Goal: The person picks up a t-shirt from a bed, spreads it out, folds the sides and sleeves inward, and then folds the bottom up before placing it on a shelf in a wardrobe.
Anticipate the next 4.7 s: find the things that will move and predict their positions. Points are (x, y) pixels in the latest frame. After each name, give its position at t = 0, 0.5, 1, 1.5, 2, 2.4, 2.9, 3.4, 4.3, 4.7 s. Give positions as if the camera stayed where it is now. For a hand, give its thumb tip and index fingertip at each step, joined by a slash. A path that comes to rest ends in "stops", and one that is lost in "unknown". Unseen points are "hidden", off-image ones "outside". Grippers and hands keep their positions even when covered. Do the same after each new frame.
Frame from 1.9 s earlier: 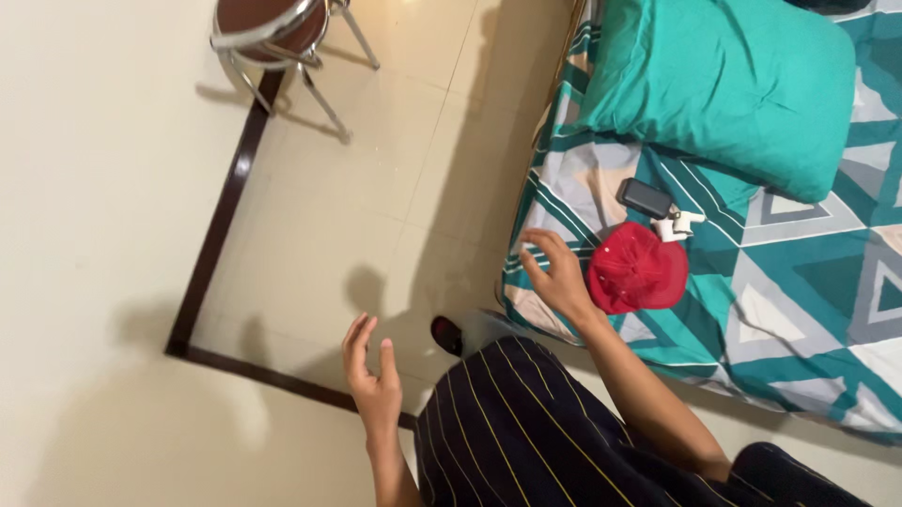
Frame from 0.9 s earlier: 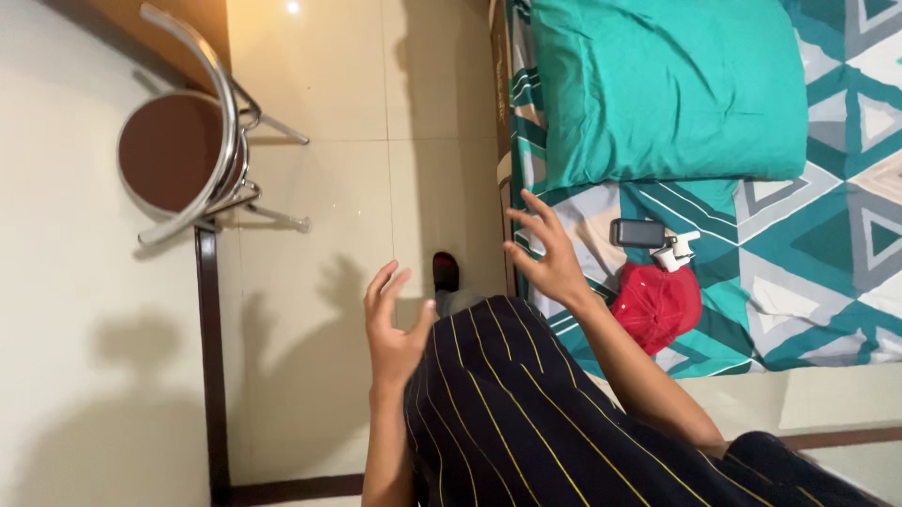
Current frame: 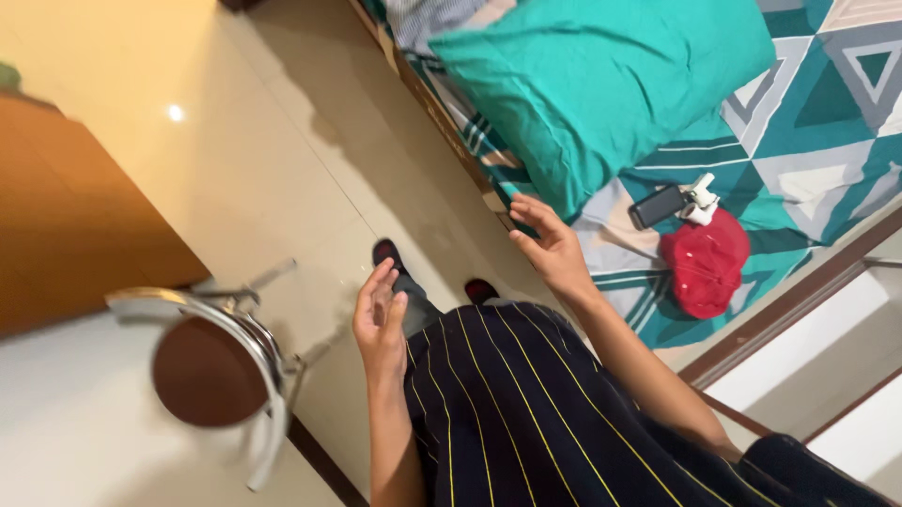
left hand: (404, 294)/(386, 266) (334, 206)/(322, 171) (349, 65)/(338, 34) outside outside outside outside outside outside outside
right hand: (513, 234)/(511, 205) (443, 194)/(449, 159) (462, 61)/(472, 40) outside outside outside outside outside outside outside

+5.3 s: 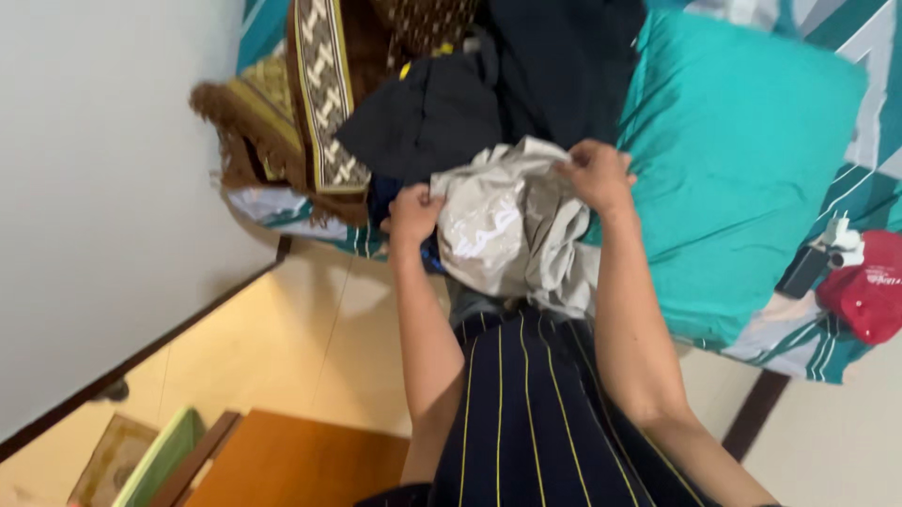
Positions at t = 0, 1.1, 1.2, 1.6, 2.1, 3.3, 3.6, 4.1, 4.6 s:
beige t-shirt with white print: (510, 225) (639, 435) (633, 458) outside outside (901, 472) (896, 404) outside (867, 197)
left hand: (441, 198)/(429, 191) outside outside outside outside (848, 505)/outside outside outside (879, 42)/(881, 29)
right hand: (562, 161)/(576, 153) (817, 444)/(842, 452) (825, 484)/(848, 494) outside outside outside outside outside outside

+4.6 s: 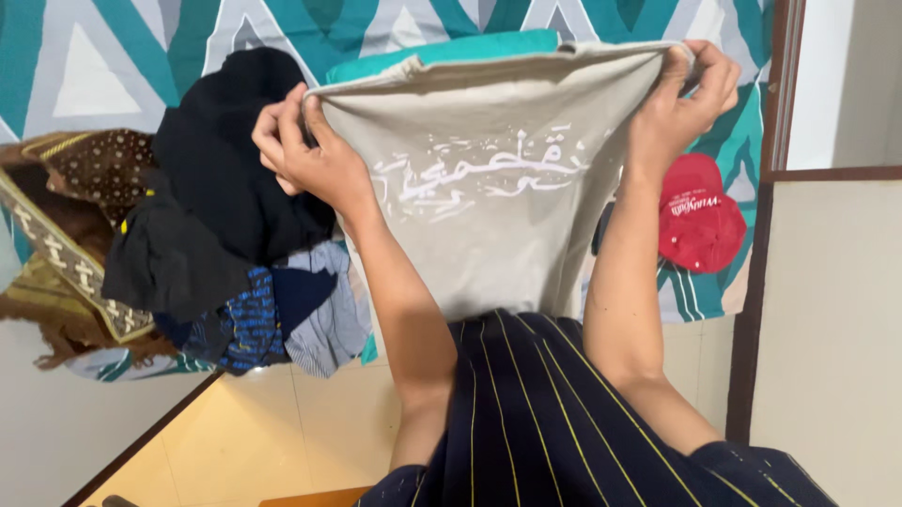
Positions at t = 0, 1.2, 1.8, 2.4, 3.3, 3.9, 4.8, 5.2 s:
beige t-shirt with white print: (482, 190) (457, 152) (456, 168) (461, 210) (474, 268) (483, 315) (456, 248) (443, 225)
left hand: (315, 98)/(306, 89) (328, 76)/(321, 77) (455, 170)/(430, 138) (416, 293)/(383, 270) (405, 369)/(393, 364) (347, 407)/(346, 397) (377, 321)/(368, 314) (357, 245)/(336, 235)
right hand: (676, 45)/(685, 50) (552, 18)/(557, 22) (460, 172)/(469, 133) (518, 272)/(537, 240) (579, 348)/(586, 343) (623, 374)/(627, 372) (527, 331)/(533, 316) (408, 268)/(409, 252)

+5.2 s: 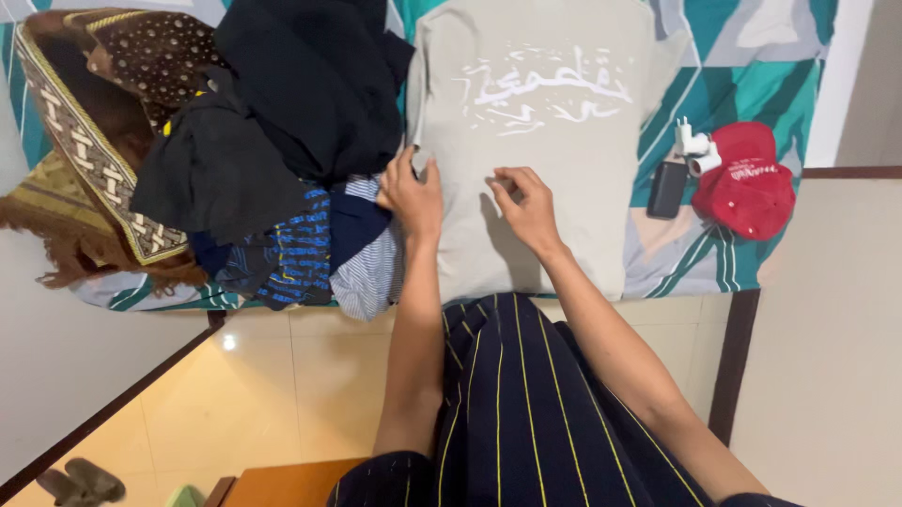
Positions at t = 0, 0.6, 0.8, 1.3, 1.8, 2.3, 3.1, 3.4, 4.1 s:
beige t-shirt with white print: (528, 148) (512, 112) (507, 103) (525, 128) (545, 138) (565, 145) (555, 154) (559, 165) (572, 176)
left hand: (432, 163)/(412, 150) (413, 110)/(407, 108) (415, 83)/(407, 80) (445, 121)/(429, 108) (468, 167)/(434, 146) (484, 212)/(476, 211) (465, 284)/(455, 283) (478, 298)/(475, 297) (536, 300)/(516, 303)
right hand: (495, 186)/(497, 169) (430, 131)/(424, 109) (428, 141)/(423, 101) (518, 86)/(522, 102) (561, 81)/(567, 92) (618, 71)/(611, 74) (557, 166)/(577, 148) (514, 175)/(526, 178) (509, 173)/(515, 180)

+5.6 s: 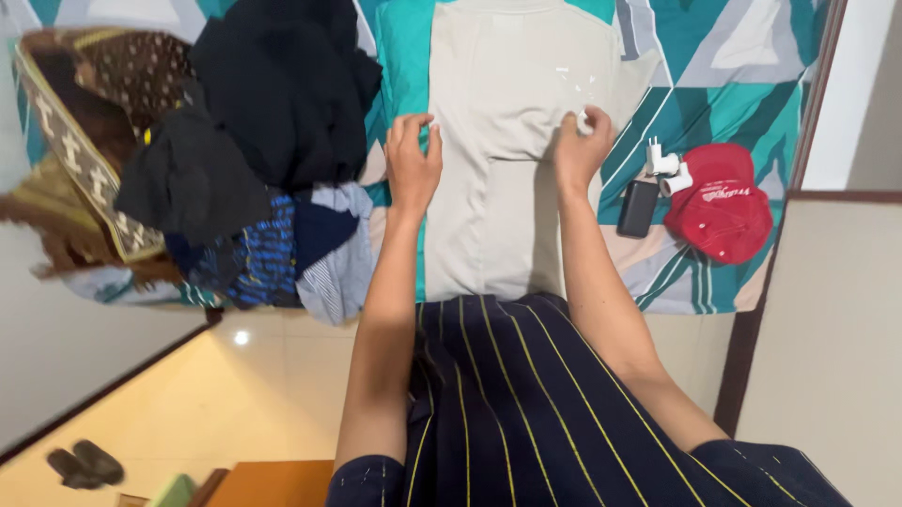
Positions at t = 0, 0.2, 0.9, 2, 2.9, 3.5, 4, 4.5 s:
beige t-shirt with white print: (514, 148) (510, 129) (519, 150) (531, 173) (531, 173) (521, 191) (524, 189) (520, 166)
left hand: (434, 130)/(429, 120) (434, 76)/(431, 62) outside (454, 90)/(440, 53) (429, 253)/(405, 230) (431, 304)/(420, 299) (426, 323)/(421, 321) (436, 296)/(427, 284)
right hand: (569, 112)/(586, 112) (530, 84)/(541, 71) (506, 0)/outside (455, 83)/(473, 45) (444, 251)/(464, 216) (461, 314)/(474, 297) (486, 325)/(494, 322) (509, 301)/(511, 305)

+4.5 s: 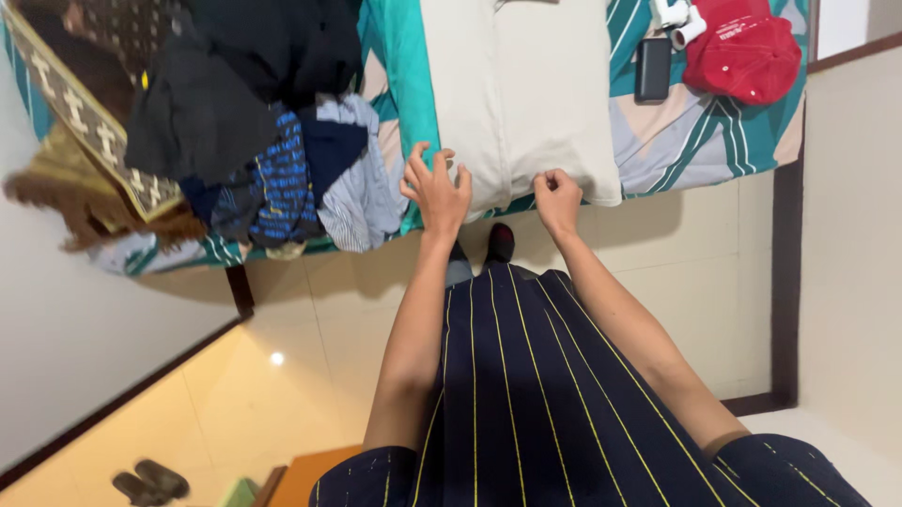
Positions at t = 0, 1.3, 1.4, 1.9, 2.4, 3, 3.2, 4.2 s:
beige t-shirt with white print: (521, 85) (489, 80) (487, 80) (486, 87) (491, 79) (499, 72) (498, 70) (524, 66)
left hand: (462, 170)/(451, 157) outside outside outside outside outside outside outside
right hand: (539, 175)/(542, 182) outside outside outside outside outside outside outside

